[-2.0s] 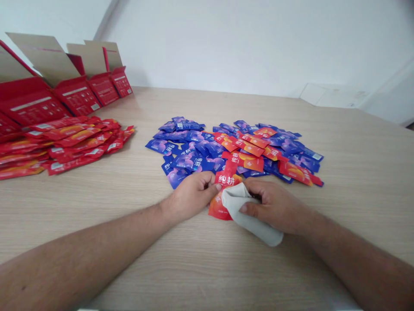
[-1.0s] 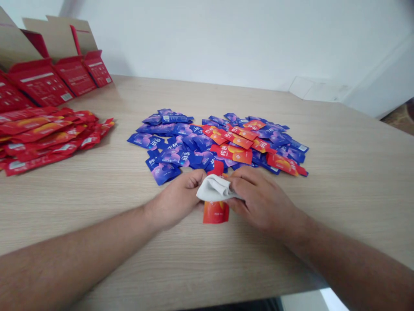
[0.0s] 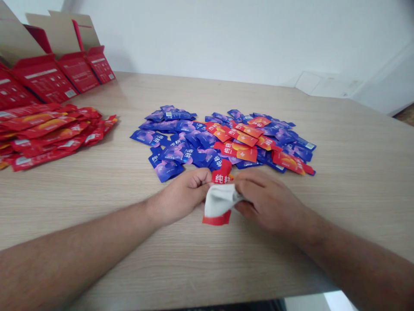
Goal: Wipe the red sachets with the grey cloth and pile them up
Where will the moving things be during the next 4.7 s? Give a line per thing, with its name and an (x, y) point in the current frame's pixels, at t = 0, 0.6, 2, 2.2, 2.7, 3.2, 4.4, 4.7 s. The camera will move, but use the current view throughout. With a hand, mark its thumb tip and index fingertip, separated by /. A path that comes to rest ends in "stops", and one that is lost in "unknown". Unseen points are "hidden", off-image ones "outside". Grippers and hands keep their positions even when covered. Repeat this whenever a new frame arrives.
grey cloth: (221, 199) (225, 188) (220, 210) (235, 178) (228, 190) (218, 218) (228, 189) (232, 182)
right hand: (234, 199)/(232, 197) (233, 195)/(236, 193) (232, 201)/(236, 201) (235, 186)/(243, 186) (232, 195)/(239, 195) (231, 208)/(233, 207) (233, 195)/(239, 195) (233, 193)/(239, 192)

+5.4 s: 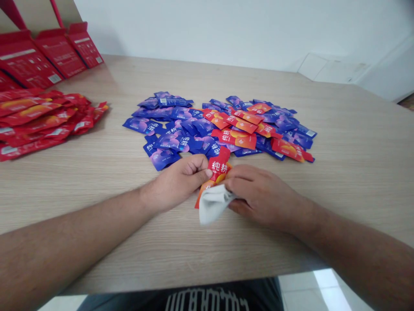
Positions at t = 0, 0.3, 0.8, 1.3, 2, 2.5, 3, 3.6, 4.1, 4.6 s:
grey cloth: (215, 203) (216, 198) (215, 210) (220, 185) (215, 206) (219, 188) (227, 176) (216, 199) (227, 174) (226, 174)
right hand: (228, 196)/(230, 195) (227, 194)/(232, 193) (227, 197)/(229, 196) (228, 189)/(231, 187) (227, 196)/(229, 195) (227, 191)/(230, 188) (228, 186)/(234, 183) (226, 194)/(229, 192) (229, 183)/(233, 180) (228, 183)/(235, 180)

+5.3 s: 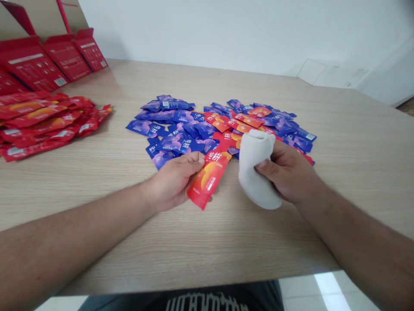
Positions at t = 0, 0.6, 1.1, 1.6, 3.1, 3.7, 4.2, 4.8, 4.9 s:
red and orange sachet: (210, 175) (232, 159) (222, 162) (222, 167) (217, 180) (219, 185) (216, 184) (217, 174) (217, 178)
grey cloth: (256, 168) (267, 162) (255, 166) (254, 169) (217, 203) (236, 164) (225, 176) (213, 202) (225, 177)
left hand: (209, 164)/(205, 167) (221, 194)/(225, 198) unknown
right hand: (252, 163)/(243, 154) (264, 158)/(252, 153) (256, 161)/(248, 152) (252, 166)/(244, 155) (231, 192)/(230, 190) (233, 176)/(241, 174) (230, 183)/(236, 182) (227, 196)/(225, 194) (230, 186)/(232, 182)

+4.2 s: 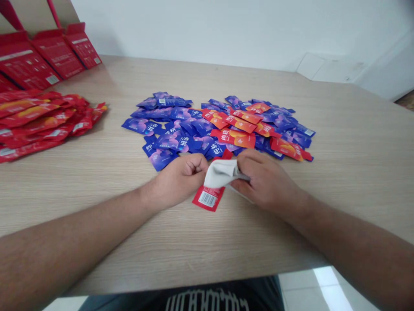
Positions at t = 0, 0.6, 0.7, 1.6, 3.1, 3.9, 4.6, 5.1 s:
red and orange sachet: (214, 181) (215, 172) (215, 175) (215, 176) (216, 181) (213, 177) stops
grey cloth: (224, 174) (211, 200) (224, 174) (226, 169) (232, 164) (221, 180) (212, 204) (224, 174)
right hand: (229, 180)/(235, 179) (226, 194)/(224, 192) (229, 183)/(231, 180) (227, 180)/(233, 177) (231, 172)/(241, 171) (227, 186)/(230, 184) (224, 196)/(225, 194) (229, 180)/(235, 178)

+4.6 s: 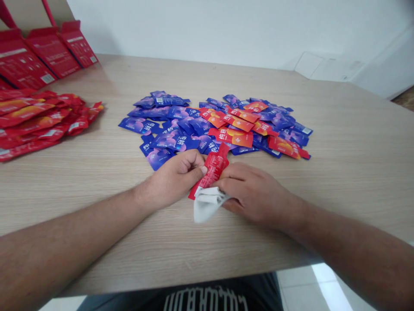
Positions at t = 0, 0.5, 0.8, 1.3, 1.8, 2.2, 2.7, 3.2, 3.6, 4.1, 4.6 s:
grey cloth: (209, 203) (221, 173) (213, 192) (220, 176) (233, 157) (232, 158) (218, 180) (221, 174) (217, 179) (215, 184) (210, 205)
right hand: (221, 195)/(222, 192) (226, 179)/(232, 176) (225, 186)/(230, 184) (226, 179)/(232, 177) (229, 165)/(239, 164) (228, 167)/(239, 166) (225, 179)/(233, 177) (227, 179)/(231, 178) (226, 185)/(227, 182) (225, 187)/(227, 185) (224, 192)/(223, 191)

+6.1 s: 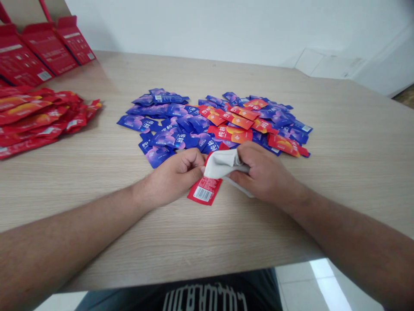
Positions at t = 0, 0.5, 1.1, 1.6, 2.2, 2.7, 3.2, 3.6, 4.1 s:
red and orange sachet: (208, 176) (209, 176) (209, 169) (208, 170) (209, 167) (209, 173) (210, 177) stops
grey cloth: (224, 165) (230, 157) (211, 197) (215, 178) (209, 202) (221, 170) (231, 158) (229, 160) (226, 164)
left hand: (210, 169)/(201, 174) (209, 169)/(201, 174) (208, 166)/(201, 171) (207, 163)/(201, 167) (206, 161)/(201, 167) (208, 166)/(201, 170) stops
right hand: (228, 167)/(237, 165) (228, 165)/(236, 161) (223, 187)/(227, 185) (223, 185)/(226, 182) (222, 192)/(221, 189) (225, 175)/(232, 172) (228, 164)/(238, 161) (229, 162)/(239, 159) (226, 170)/(235, 166)

